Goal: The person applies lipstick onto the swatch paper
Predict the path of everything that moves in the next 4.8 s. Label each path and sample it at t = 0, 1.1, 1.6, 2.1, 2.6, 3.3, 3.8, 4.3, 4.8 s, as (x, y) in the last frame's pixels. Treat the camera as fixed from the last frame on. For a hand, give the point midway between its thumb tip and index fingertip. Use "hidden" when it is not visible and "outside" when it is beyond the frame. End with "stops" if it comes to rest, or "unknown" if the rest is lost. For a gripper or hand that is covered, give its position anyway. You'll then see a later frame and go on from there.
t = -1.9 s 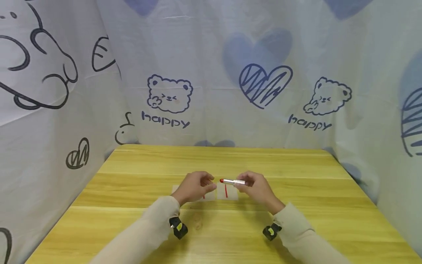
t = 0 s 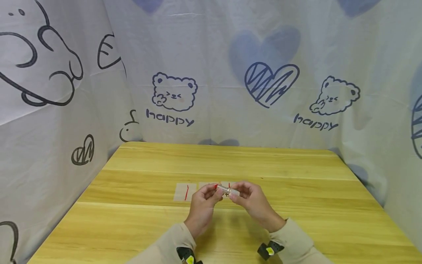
silver tube of red lipstick: (228, 191) (227, 191) (228, 192) (231, 191) (237, 193) (237, 193) (235, 192) (230, 196) (227, 199)
clear plastic lipstick cap: (202, 221) (202, 221) (202, 221) (202, 221) (202, 221) (200, 220) (206, 204) (210, 199) (214, 201)
left hand: (220, 184) (219, 184) (219, 185) (217, 184) (206, 194) (203, 216) (208, 206) (211, 201) (218, 200)
right hand: (227, 188) (227, 189) (227, 191) (230, 190) (235, 192) (236, 193) (234, 190) (229, 193) (225, 195)

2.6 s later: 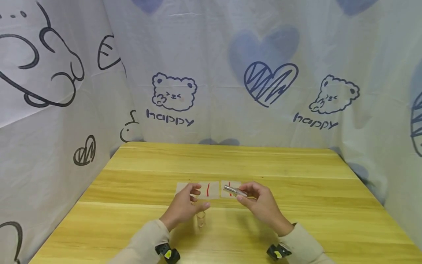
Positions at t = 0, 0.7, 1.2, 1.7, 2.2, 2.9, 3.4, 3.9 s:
silver tube of red lipstick: (236, 192) (237, 193) (235, 191) (229, 195) (226, 198) (227, 200) (229, 202) (249, 188)
clear plastic lipstick cap: (201, 219) (200, 219) (206, 203) (210, 198) (214, 200) (216, 201) (220, 198) (248, 180)
left hand: (206, 193) (203, 215) (208, 205) (211, 201) (217, 199) (219, 201) (217, 194) (195, 196)
right hand: (235, 191) (235, 192) (233, 190) (228, 192) (225, 194) (225, 197) (226, 200) (243, 187)

